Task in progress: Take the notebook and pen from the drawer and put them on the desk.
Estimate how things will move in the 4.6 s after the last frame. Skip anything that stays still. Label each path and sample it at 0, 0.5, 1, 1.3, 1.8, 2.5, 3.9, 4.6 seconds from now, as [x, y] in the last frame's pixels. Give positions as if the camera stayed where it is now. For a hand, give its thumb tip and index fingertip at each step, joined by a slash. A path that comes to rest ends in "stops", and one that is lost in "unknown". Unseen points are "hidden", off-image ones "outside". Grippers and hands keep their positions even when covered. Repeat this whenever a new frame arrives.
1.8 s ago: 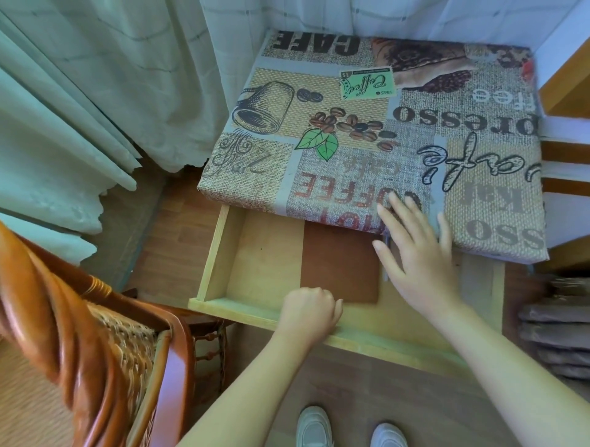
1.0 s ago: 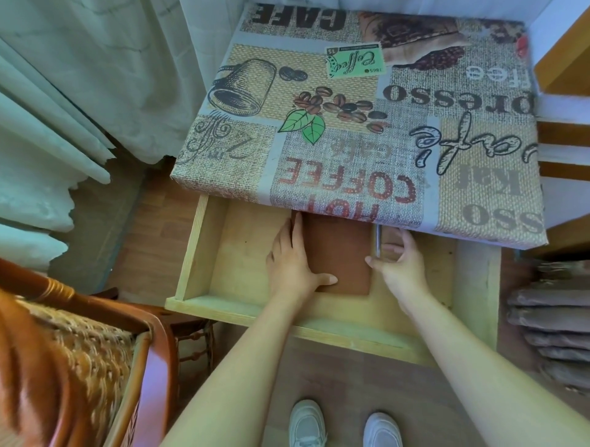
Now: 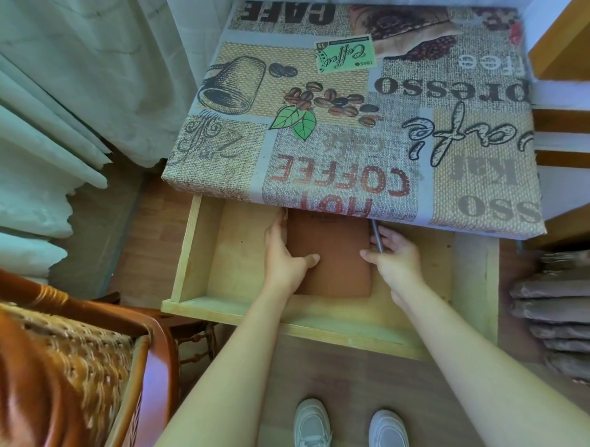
brown leather notebook: [329, 251] [321, 260] [302, 280] [291, 318] [290, 271] [345, 136] stops
translucent white pen: [378, 241] [367, 259] [359, 276] [357, 312] [367, 270] [399, 135] stops
light wooden drawer: [336, 278] [336, 278] [336, 278] [336, 278] [336, 278] [336, 278] [340, 280] [342, 240]
left hand: [323, 257]/[285, 209] [310, 264]/[285, 217] [286, 289]/[262, 231] [270, 333]/[244, 265] [264, 289]/[232, 223] [317, 139]/[282, 105] [299, 338]/[280, 257] [307, 252]/[275, 173]
right hand: [360, 252]/[376, 226] [353, 270]/[366, 244] [342, 292]/[354, 258] [339, 336]/[346, 288] [347, 295]/[364, 239] [379, 146]/[402, 119] [316, 192]/[330, 157] [318, 192]/[329, 158]

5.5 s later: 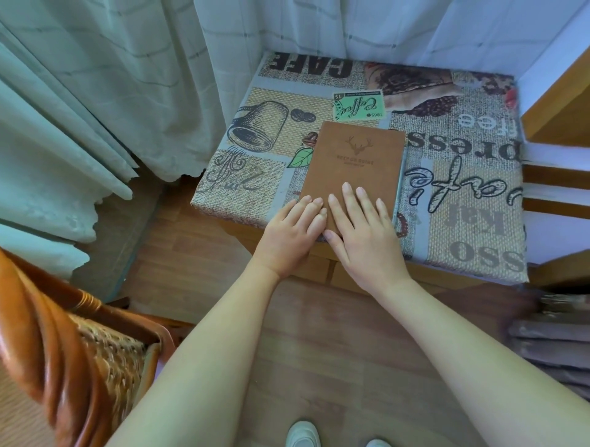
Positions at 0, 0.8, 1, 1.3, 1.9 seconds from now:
brown leather notebook: [353, 175] [352, 182] [352, 182] [353, 179] [380, 153]
translucent white pen: [400, 186] [398, 188] [399, 189] [400, 186] [461, 182]
left hand: [318, 226]/[319, 210] [333, 185]/[294, 145] [330, 193]/[296, 150] [332, 196]/[319, 164] [353, 176]/[330, 119]
right hand: [328, 230]/[337, 201] [394, 187]/[422, 166] [381, 184]/[409, 169] [388, 188]/[403, 175] [461, 172]/[463, 156]

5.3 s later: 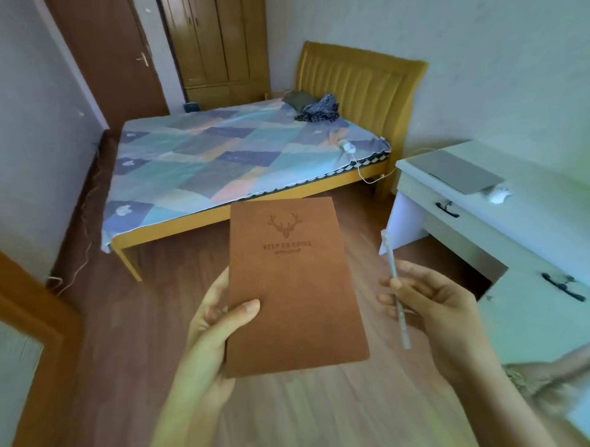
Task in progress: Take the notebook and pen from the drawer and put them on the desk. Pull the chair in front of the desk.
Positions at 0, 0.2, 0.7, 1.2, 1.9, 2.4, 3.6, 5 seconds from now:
brown leather notebook: hidden hidden hidden [404, 138] [456, 137] [525, 170] [544, 215] [544, 215]
translucent white pen: hidden [412, 256] [440, 181] [447, 151] [492, 148] [559, 179] [580, 227] [569, 228]

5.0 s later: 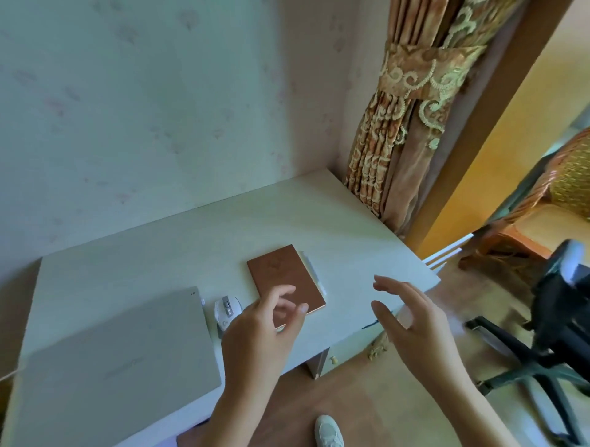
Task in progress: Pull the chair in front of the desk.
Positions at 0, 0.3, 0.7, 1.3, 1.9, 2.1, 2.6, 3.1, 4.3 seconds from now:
black office chair: [564, 313] [564, 313] [564, 313] [564, 313] [564, 313] [564, 313] outside outside outside
left hand: [304, 307]/[297, 293] [323, 350]/[314, 329] [413, 377]/[404, 350] outside outside outside outside outside outside
right hand: [374, 305]/[371, 281] [408, 374]/[410, 340] [518, 424]/[522, 389] outside outside outside outside outside outside

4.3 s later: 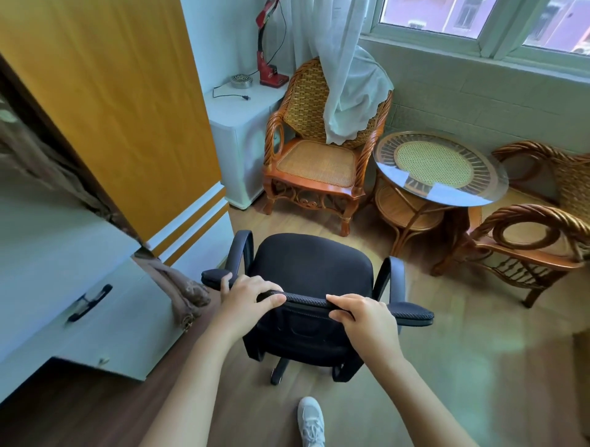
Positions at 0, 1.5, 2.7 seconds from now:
black office chair: [312, 304] outside outside
left hand: [282, 287]/[283, 287] outside unknown
right hand: [334, 307]/[326, 292] outside outside

